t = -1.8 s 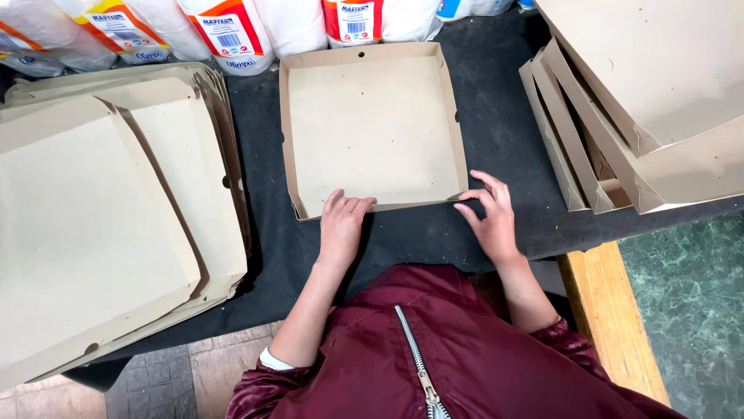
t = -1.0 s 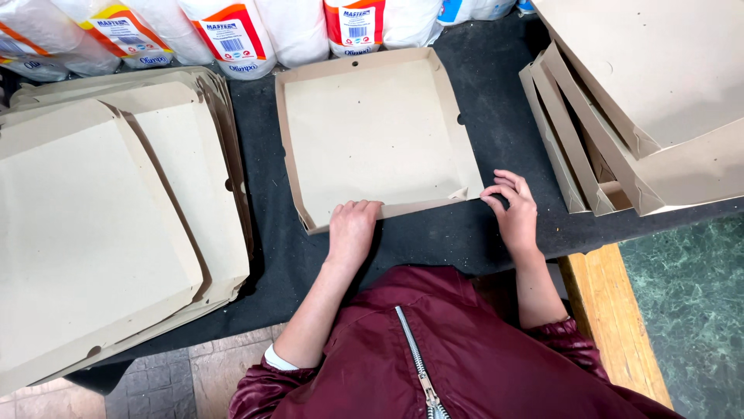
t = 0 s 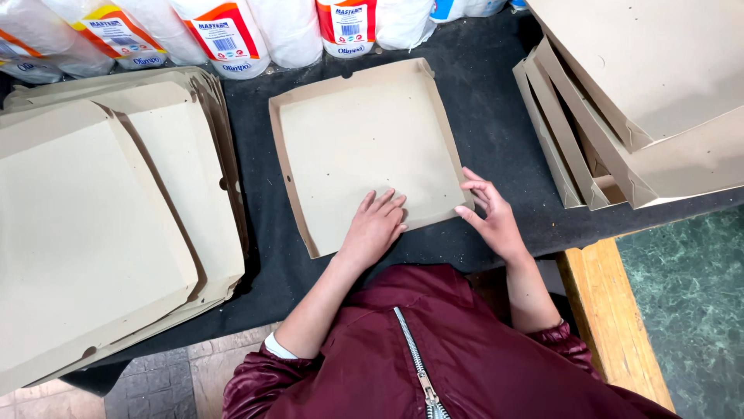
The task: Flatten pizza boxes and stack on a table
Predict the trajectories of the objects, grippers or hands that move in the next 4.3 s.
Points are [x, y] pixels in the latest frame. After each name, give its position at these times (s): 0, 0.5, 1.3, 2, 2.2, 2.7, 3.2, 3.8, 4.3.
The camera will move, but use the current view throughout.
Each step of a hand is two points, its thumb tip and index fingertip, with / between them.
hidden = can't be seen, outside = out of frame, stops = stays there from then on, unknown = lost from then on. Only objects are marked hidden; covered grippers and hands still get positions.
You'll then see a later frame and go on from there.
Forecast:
brown cardboard pizza box: [367, 157] [367, 156] [378, 156] [369, 149] [369, 148] [381, 150] [375, 152] [370, 152] [373, 160]
left hand: [408, 232]/[398, 226] [410, 228]/[397, 225] [296, 196]/[307, 185] [412, 228]/[402, 218] [412, 229]/[401, 218] [304, 184]/[308, 174] [395, 240]/[389, 226] [409, 233]/[394, 226] [398, 241]/[397, 206]
right hand: [459, 210]/[465, 186] [460, 210]/[462, 206] [485, 204]/[510, 179] [460, 216]/[462, 212] [459, 216]/[462, 214] [493, 198]/[498, 193] [458, 206]/[470, 179] [474, 219]/[476, 216] [393, 211]/[401, 175]

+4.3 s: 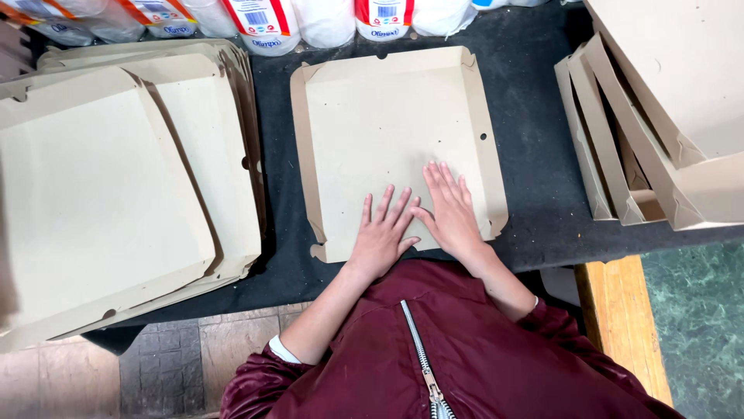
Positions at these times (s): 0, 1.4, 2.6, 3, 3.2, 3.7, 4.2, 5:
brown cardboard pizza box: [398, 154] [393, 158] [255, 114] [136, 183] [128, 186] [133, 201] stops
brown cardboard pizza box: [686, 68] [686, 68] [686, 68] [686, 68] [686, 68] [686, 68] [734, 68] [676, 107]
left hand: [415, 238]/[417, 202] [289, 146]/[274, 103] [214, 214]/[176, 192] [172, 279]/[132, 300] [163, 286]/[112, 315] [186, 233]/[106, 258] [275, 192]/[223, 173] [327, 209]/[287, 172]
right hand: [414, 207]/[425, 171] [473, 129]/[504, 94] [401, 136]/[400, 119] [274, 225]/[263, 173] [315, 228]/[297, 191] [705, 153]/outside [695, 146]/[696, 140] [587, 236]/[594, 224]

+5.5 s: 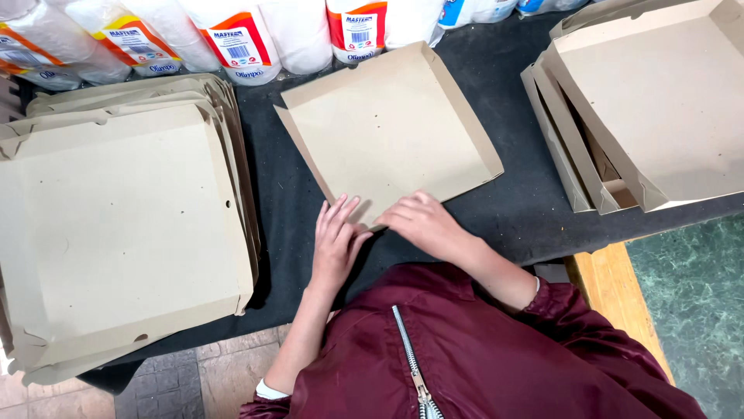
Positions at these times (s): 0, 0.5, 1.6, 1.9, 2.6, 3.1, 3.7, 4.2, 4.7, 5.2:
brown cardboard pizza box: [389, 137] [375, 127] [392, 144] [401, 157] [393, 163] [389, 148] [409, 155] [380, 154] stops
left hand: [374, 232]/[361, 227] [348, 215]/[351, 209] [383, 250]/[375, 247] [359, 232]/[367, 212] [332, 246]/[325, 244] [346, 239]/[339, 241] [382, 253]/[391, 225] [403, 234]/[394, 233] [316, 216]/[322, 208] [397, 244]/[387, 240]
right hand: [388, 224]/[383, 223] [466, 194]/[468, 191] [471, 182]/[507, 157] [492, 176]/[514, 139] [469, 246]/[475, 235] [486, 209]/[486, 207] [469, 212]/[499, 184] [434, 239]/[441, 208] [467, 212]/[469, 205] [480, 175]/[495, 143]

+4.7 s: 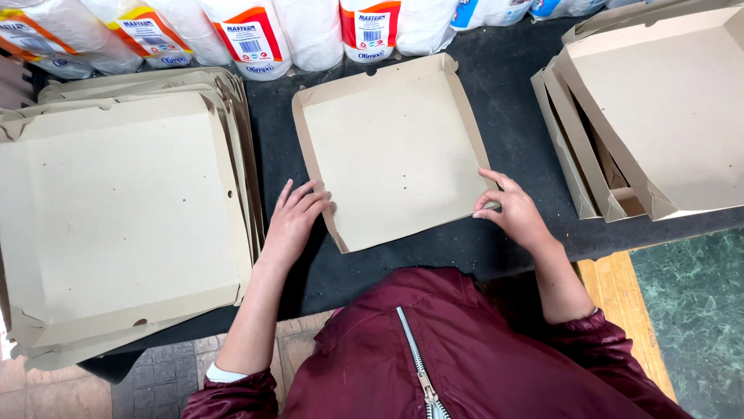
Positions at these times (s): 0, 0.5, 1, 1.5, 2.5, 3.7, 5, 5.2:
brown cardboard pizza box: [392, 154] [389, 156] [369, 147] [375, 157] [381, 162] [294, 149] [141, 213] [141, 213]
brown cardboard pizza box: [665, 114] [665, 114] [665, 114] [665, 114] [665, 114] [665, 114] [726, 80] [671, 104]
left hand: [323, 214]/[329, 206] [403, 245]/[392, 241] [427, 217]/[423, 219] [447, 248]/[453, 235] [347, 109]/[322, 86] [263, 256]/[267, 253] [214, 225]/[164, 223] [302, 198]/[264, 168]
right hand: [474, 216]/[476, 209] [488, 179]/[504, 147] [460, 217]/[459, 213] [483, 207]/[467, 197] [405, 112]/[425, 75] [452, 172]/[452, 145] [700, 165]/[722, 166] [701, 190]/[740, 195]

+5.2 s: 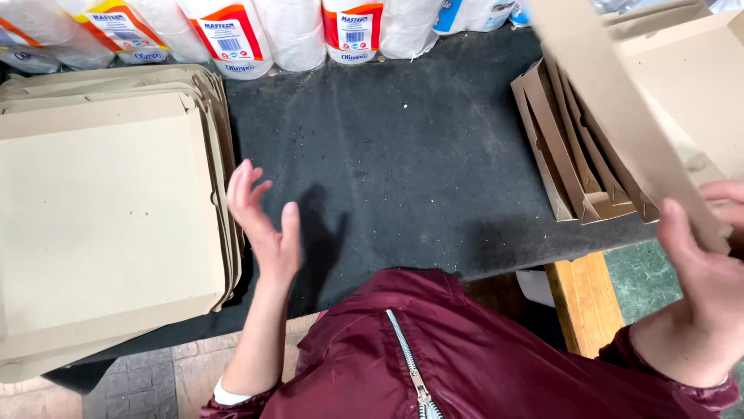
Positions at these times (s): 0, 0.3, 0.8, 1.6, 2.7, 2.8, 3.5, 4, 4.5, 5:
brown cardboard pizza box: [639, 116] [419, 163] [369, 139] [368, 136] [354, 158] [356, 158] [366, 160] [382, 157] [363, 154] [362, 155]
left hand: [279, 204]/[239, 174] [259, 194]/[252, 149] [340, 221]/[346, 193] [389, 235]/[392, 201] [404, 238]/[396, 229] [405, 236]/[395, 228] [403, 228]/[391, 226] [347, 231]/[342, 215] [399, 232]/[394, 221] [398, 233]/[393, 222]
right hand: [666, 200]/[702, 205] [487, 263]/[491, 263] [425, 212]/[429, 211] [454, 203]/[459, 201] [442, 230]/[448, 193] [444, 235]/[449, 204] [465, 222]/[469, 218] [478, 187]/[501, 161] [450, 229]/[452, 221] [445, 225]/[448, 221]

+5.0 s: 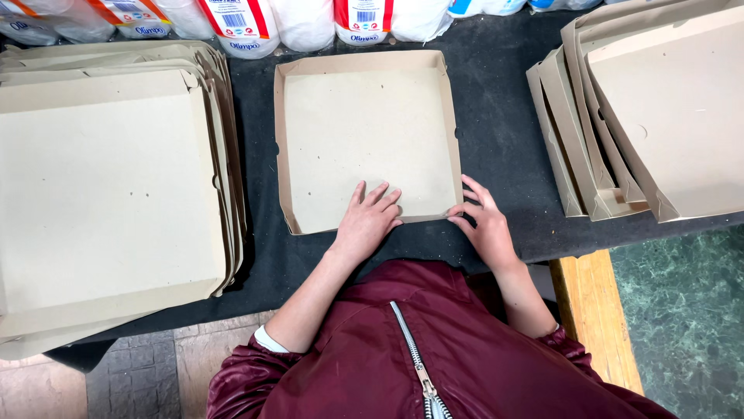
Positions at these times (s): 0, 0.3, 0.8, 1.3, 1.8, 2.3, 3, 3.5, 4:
brown cardboard pizza box: [367, 142] [376, 143] [394, 149] [371, 129] [376, 133] [395, 137] [371, 150] stops
left hand: [402, 224]/[397, 213] [393, 227]/[388, 217] [337, 214]/[337, 191] [395, 214]/[383, 203] [387, 213]/[375, 207] [343, 213]/[342, 197] [414, 232]/[403, 225] [412, 232]/[420, 205] [335, 197]/[313, 160]
right hand: [451, 217]/[454, 214] [476, 212]/[478, 210] [500, 180]/[519, 159] [449, 218]/[455, 207] [469, 213]/[474, 209] [514, 173]/[535, 156] [449, 240]/[456, 235] [401, 192]/[404, 166] [420, 187]/[439, 151]

